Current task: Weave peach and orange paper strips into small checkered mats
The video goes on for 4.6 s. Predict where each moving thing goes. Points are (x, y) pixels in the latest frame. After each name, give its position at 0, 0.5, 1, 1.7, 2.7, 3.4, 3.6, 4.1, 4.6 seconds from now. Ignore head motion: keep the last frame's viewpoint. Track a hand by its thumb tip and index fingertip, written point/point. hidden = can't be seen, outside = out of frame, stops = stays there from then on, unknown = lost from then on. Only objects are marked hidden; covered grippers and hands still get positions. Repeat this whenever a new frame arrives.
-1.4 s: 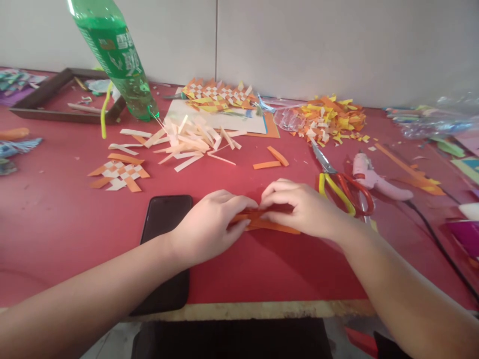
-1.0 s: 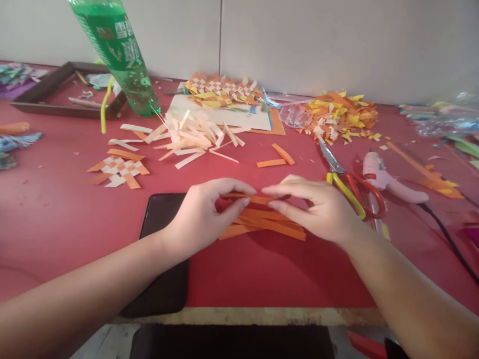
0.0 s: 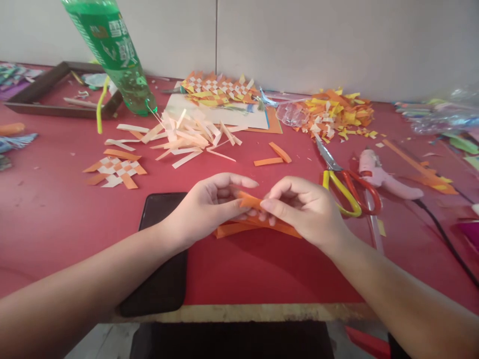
orange paper strip: (251, 201) (256, 194) (257, 188) (270, 159) stops
orange paper strip: hidden hidden (260, 221) (260, 221) (256, 203) (252, 195) (253, 193) stops
left hand: (256, 201)/(256, 188) (252, 187)/(248, 183) (244, 181)/(240, 179) (242, 181)/(240, 178) (252, 190)/(242, 186) (259, 198)/(250, 180) (261, 203)/(249, 173) (242, 184)/(243, 172) (238, 183)/(242, 178)
right hand: (257, 205)/(270, 208) (263, 197)/(276, 193) (273, 189)/(286, 187) (287, 175)/(281, 169) (269, 225)/(267, 223) (261, 209)/(273, 200) (261, 205)/(273, 192) (261, 202)/(272, 189) (262, 194)/(268, 191)

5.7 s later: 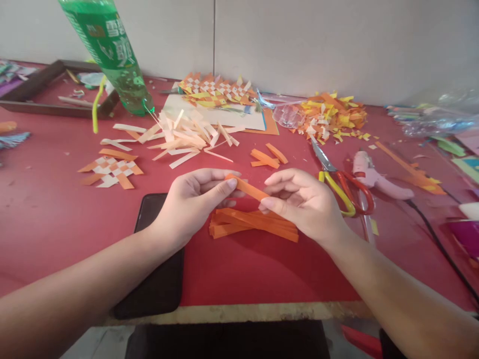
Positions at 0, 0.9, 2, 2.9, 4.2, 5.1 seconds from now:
orange paper strip: (249, 189) (252, 184) (268, 157) stops
orange paper strip: hidden hidden (249, 216) (262, 236) (253, 199) (256, 189)
left hand: (239, 178)/(237, 181) (237, 172)/(235, 177) (242, 218)/(249, 201) (247, 188)/(235, 189) (250, 192)/(244, 189) (243, 179)/(237, 182)
right hand: (259, 201)/(268, 187) (265, 187)/(270, 183) (249, 222)/(256, 219) (267, 228)/(252, 231) (257, 212)/(266, 197) (262, 195)/(281, 185)

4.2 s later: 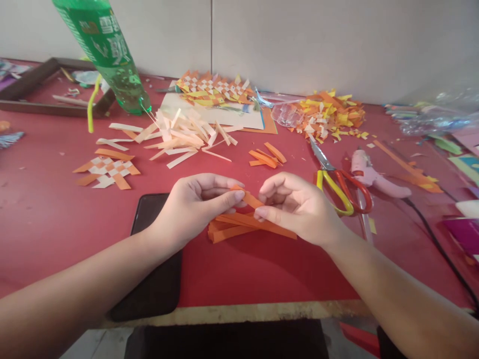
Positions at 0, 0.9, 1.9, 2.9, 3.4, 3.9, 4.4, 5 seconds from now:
orange paper strip: (251, 199) (254, 189) (268, 156) (263, 161) stops
orange paper strip: hidden (256, 223) (256, 223) (251, 209) (250, 206) (252, 199) (252, 199) (254, 195)
left hand: (247, 192)/(241, 189) (240, 179)/(234, 182) (238, 182)/(229, 163) (248, 205)/(245, 199) (248, 203)/(243, 196) (250, 202)/(251, 196) (249, 194)/(250, 202) (243, 185)/(245, 199)
right hand: (255, 211)/(264, 197) (261, 194)/(280, 185) (283, 171)/(282, 169) (258, 213)/(253, 210) (262, 217)/(274, 231) (258, 205)/(276, 202) (260, 202)/(278, 201) (267, 197)/(278, 194)

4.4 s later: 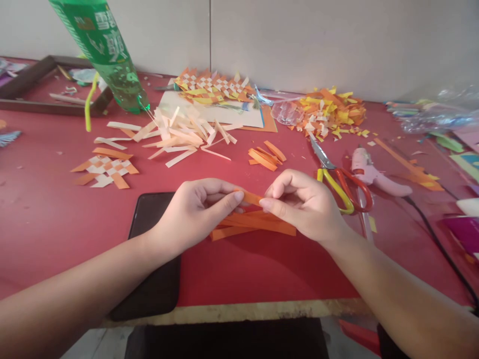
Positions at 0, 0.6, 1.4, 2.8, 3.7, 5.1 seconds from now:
orange paper strip: (251, 197) (253, 194) (249, 189) (286, 149) stops
orange paper strip: hidden hidden hidden (253, 217) (252, 198) (255, 190)
left hand: (248, 193)/(249, 200) (242, 184)/(244, 198) (236, 176)/(235, 190) (248, 213)/(249, 214) (242, 191)/(240, 187) (242, 185)/(232, 184)
right hand: (260, 201)/(277, 200) (266, 196)/(278, 192) (262, 194)/(284, 188) (257, 216)/(256, 220) (260, 205)/(276, 211) (269, 190)/(279, 185)

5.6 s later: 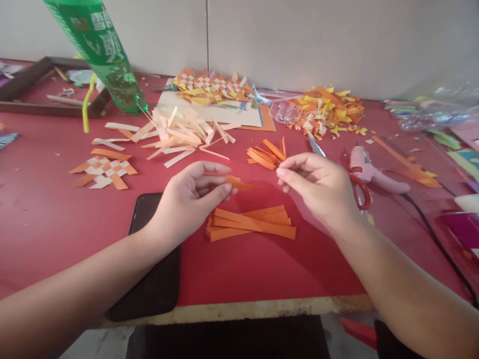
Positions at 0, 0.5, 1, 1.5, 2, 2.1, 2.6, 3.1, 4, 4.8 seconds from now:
orange paper strip: (239, 184) (264, 161) (263, 158) hidden hidden hidden hidden hidden hidden hidden
orange paper strip: (255, 223) (255, 223) (250, 223) (249, 204) (247, 206) (247, 207) (251, 197) (251, 190) stops
left hand: (237, 184)/(227, 176) (234, 182)/(228, 171) (233, 179)/(231, 172) (247, 196)/(238, 192) (242, 197)/(235, 187) (244, 199)/(236, 192) (245, 197)/(241, 185) (242, 191)/(232, 186) (239, 187)/(229, 186) (237, 188)/(227, 190)
right hand: (276, 171)/(280, 171) (275, 175)/(275, 174) (248, 221)/(253, 223) (254, 208)/(251, 204) (256, 221)/(268, 223) (255, 218)/(273, 219) (253, 207)/(267, 199) (262, 196)/(271, 189) (263, 191)/(272, 186) (263, 191)/(267, 189)

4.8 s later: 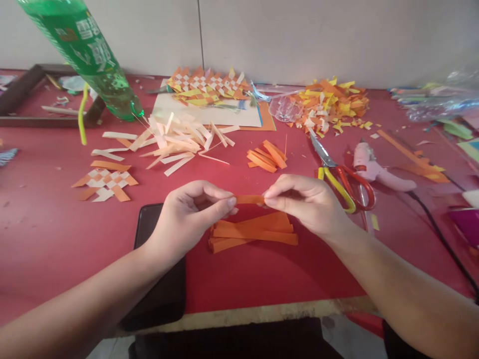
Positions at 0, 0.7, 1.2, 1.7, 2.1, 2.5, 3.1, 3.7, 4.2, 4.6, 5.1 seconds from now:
orange paper strip: (251, 200) (271, 153) hidden hidden hidden hidden hidden hidden hidden hidden hidden
orange paper strip: hidden (254, 231) (253, 222) (250, 216) (251, 219) (263, 223) (254, 216) (252, 217) (254, 206) (255, 202) (255, 201)
left hand: (237, 200)/(227, 202) (244, 230)/(251, 222) (244, 226)/(247, 216) (241, 211)/(238, 193) (239, 211)/(235, 193) (244, 207)/(235, 190) (245, 206)/(236, 185) (248, 216)/(244, 198) (244, 206)/(240, 201) (241, 202)/(239, 197) (239, 201)/(236, 199)
right hand: (264, 200)/(268, 198) (265, 193)/(267, 193) (259, 226)/(264, 228) (261, 220)/(257, 215) (268, 220)/(261, 223) (277, 217)/(257, 222) (260, 221)/(274, 225) (257, 221)/(273, 209) (268, 207)/(277, 194) (269, 204)/(278, 194) (268, 202)/(279, 192)

